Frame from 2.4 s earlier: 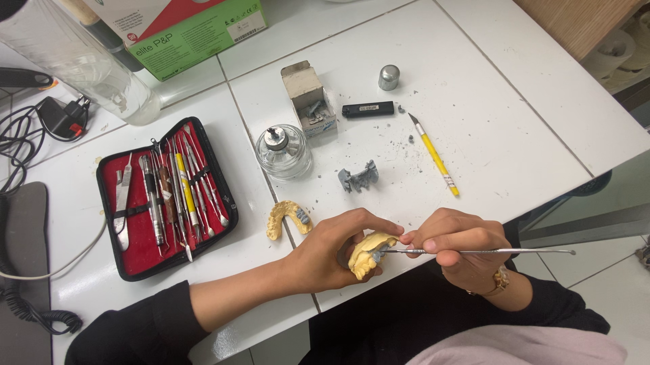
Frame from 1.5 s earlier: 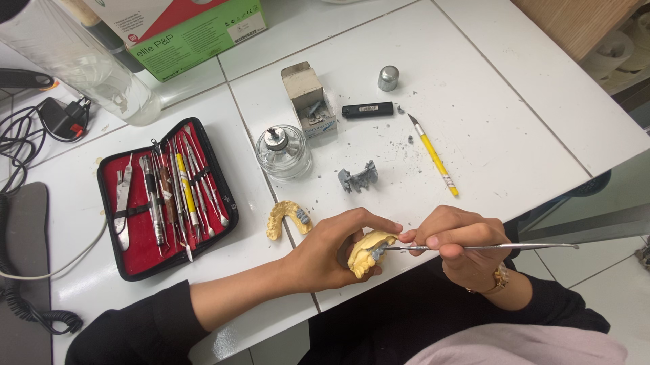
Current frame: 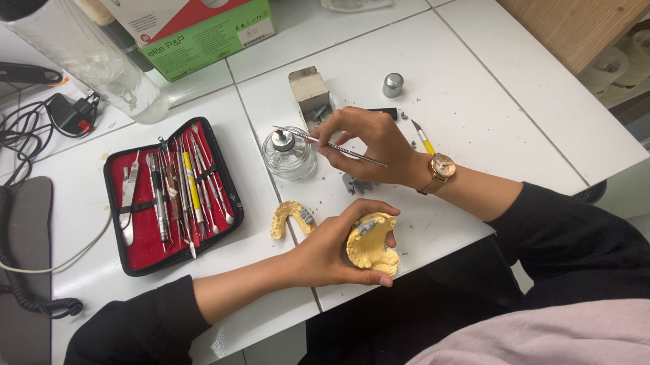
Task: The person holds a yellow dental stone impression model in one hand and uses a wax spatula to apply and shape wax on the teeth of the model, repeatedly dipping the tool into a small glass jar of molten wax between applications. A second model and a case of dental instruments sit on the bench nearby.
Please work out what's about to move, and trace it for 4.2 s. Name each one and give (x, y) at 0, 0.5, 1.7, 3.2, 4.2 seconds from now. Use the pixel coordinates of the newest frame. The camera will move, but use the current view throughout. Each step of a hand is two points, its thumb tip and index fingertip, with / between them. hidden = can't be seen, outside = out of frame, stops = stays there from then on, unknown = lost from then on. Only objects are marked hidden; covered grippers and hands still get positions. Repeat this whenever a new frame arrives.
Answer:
yellow dental stone model with full palate: (373, 244) (375, 252) (376, 252) (385, 253) (385, 252)
thin metal wax spatula: (330, 146) (331, 149) (333, 150) (417, 219) (432, 212)
left hand: (388, 287)/(396, 215) (389, 296)/(401, 226) (388, 295)/(402, 226) (395, 290)/(414, 224) (395, 290)/(414, 226)
right hand: (322, 151)/(322, 140) (326, 154)/(325, 146) (320, 153)/(329, 146) (409, 225)/(416, 216) (424, 217)/(429, 208)

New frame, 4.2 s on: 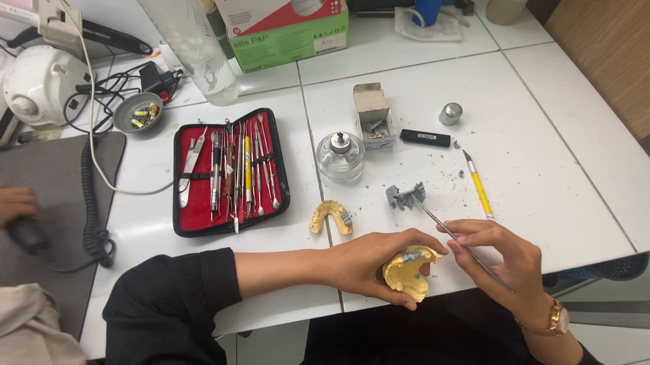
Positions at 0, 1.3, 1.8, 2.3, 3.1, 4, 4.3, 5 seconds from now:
yellow dental stone model with full palate: (409, 272) (405, 270) (402, 285) stops
thin metal wax spatula: (462, 244) (386, 161) (451, 245) (441, 249) (440, 240) (446, 239) (443, 248) (447, 249)
left hand: (412, 311)/(443, 253) (407, 310)/(438, 250) (397, 318)/(437, 269) stops
right hand: (453, 247)/(461, 240) (381, 166)/(382, 157) (442, 249)/(446, 243) (430, 251)/(438, 242) (433, 247)/(440, 237) (436, 244)/(443, 234) (429, 252)/(433, 239) (432, 246)/(438, 237)

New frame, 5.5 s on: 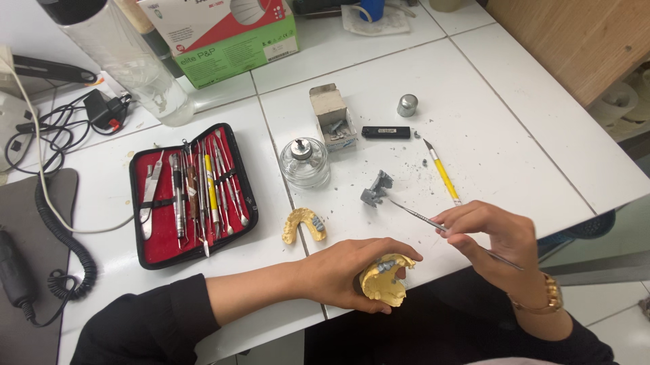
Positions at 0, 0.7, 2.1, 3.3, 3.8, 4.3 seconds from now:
thin metal wax spatula: (455, 234) (352, 151) (346, 164) (418, 230) (417, 236) (422, 223)
left hand: (385, 314)/(418, 260) (386, 313)/(419, 257) (386, 312)/(421, 256) (380, 317)/(412, 260) (382, 318)/(413, 258) (387, 312)/(407, 244)
right hand: (445, 239)/(446, 233) (347, 155)/(347, 143) (348, 174)/(352, 169) (415, 240)/(425, 237) (411, 242)/(422, 244) (421, 233)/(428, 228)

